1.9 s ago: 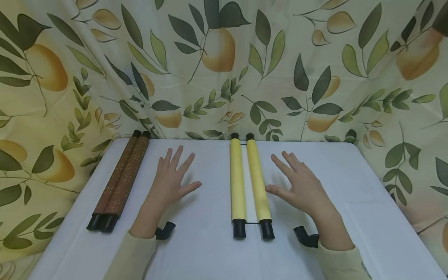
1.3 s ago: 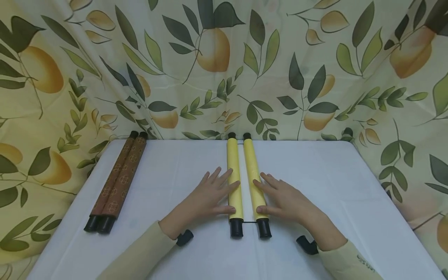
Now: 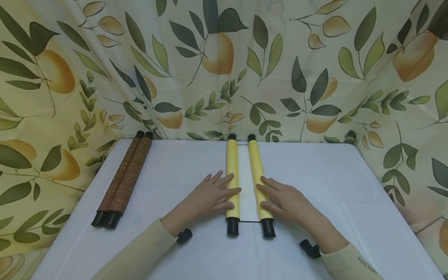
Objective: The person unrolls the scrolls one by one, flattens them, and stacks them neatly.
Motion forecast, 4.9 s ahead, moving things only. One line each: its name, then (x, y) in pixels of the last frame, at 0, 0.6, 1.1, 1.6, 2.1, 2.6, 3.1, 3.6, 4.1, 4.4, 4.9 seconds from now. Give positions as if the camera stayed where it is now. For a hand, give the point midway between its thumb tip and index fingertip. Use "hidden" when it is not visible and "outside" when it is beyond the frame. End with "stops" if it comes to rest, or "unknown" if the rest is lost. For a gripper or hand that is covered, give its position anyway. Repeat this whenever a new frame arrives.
left hand: (245, 197) (239, 197) (241, 199) (241, 197) (236, 195) (235, 195) (235, 195) (233, 195) (231, 194) stops
right hand: (266, 195) (268, 198) (274, 202) (278, 203) (279, 199) (282, 198) (282, 199) (284, 199) (285, 198) (287, 197) (288, 200)

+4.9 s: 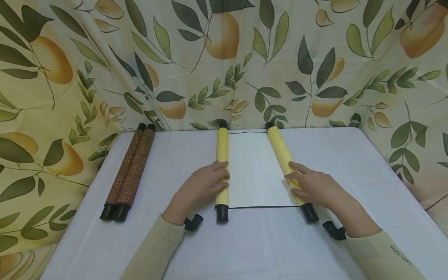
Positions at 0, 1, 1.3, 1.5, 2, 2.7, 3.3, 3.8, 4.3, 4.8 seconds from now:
left hand: (236, 182) (231, 180) (228, 180) (227, 180) (223, 180) (221, 180) (221, 182) (218, 183) (215, 184) (214, 181)
right hand: (297, 186) (300, 183) (299, 182) (301, 182) (302, 182) (304, 182) (307, 182) (308, 181) stops

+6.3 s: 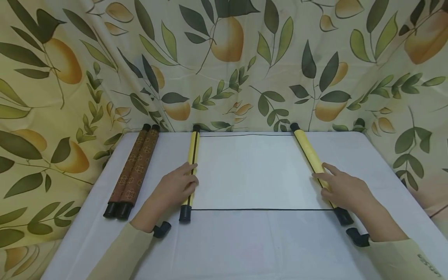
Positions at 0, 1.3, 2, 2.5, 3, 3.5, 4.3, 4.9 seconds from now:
left hand: (204, 183) (197, 185) (195, 188) (193, 186) (197, 188) (180, 179) (137, 162) (133, 165)
right hand: (326, 184) (337, 183) (343, 183) (341, 183) (336, 182) (297, 167) (184, 167) (146, 169)

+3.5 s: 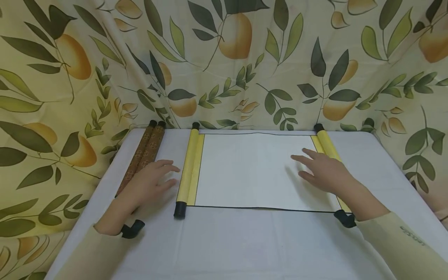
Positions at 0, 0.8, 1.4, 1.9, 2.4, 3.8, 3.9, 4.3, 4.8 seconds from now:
brown patterned scroll: (144, 159) (144, 159) (143, 163) (143, 163) (150, 162) (233, 162) (235, 162) (240, 157) (240, 156)
left hand: (185, 176) (144, 158) (139, 161) (142, 158) (156, 160) (241, 163) (243, 163) (246, 160) (244, 159)
right hand: (303, 166) (190, 164) (152, 165) (148, 165) (158, 163) (241, 168) (244, 168) (251, 163) (250, 160)

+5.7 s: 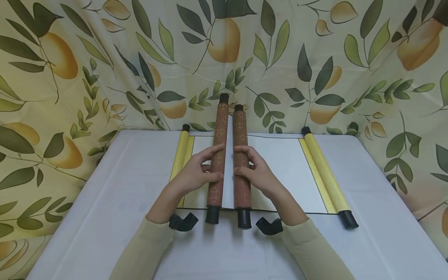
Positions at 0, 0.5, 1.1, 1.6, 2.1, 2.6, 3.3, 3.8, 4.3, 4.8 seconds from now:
left hand: (232, 160) (231, 161) (229, 159) (228, 157) (225, 156) (222, 154) (219, 154) (216, 152) (213, 151) (212, 150)
right hand: (242, 158) (244, 158) (247, 157) (251, 156) stops

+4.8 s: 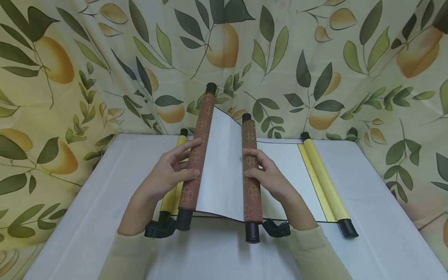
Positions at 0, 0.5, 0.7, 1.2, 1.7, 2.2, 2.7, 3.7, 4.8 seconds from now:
brown patterned scroll: (224, 163) (222, 163) (222, 163) (220, 162) (220, 161) (219, 160) (218, 160) (212, 157) (207, 156)
left hand: (209, 157) (206, 155) (204, 154) (202, 154) (200, 152) (195, 151) (192, 149) (179, 144) (168, 139)

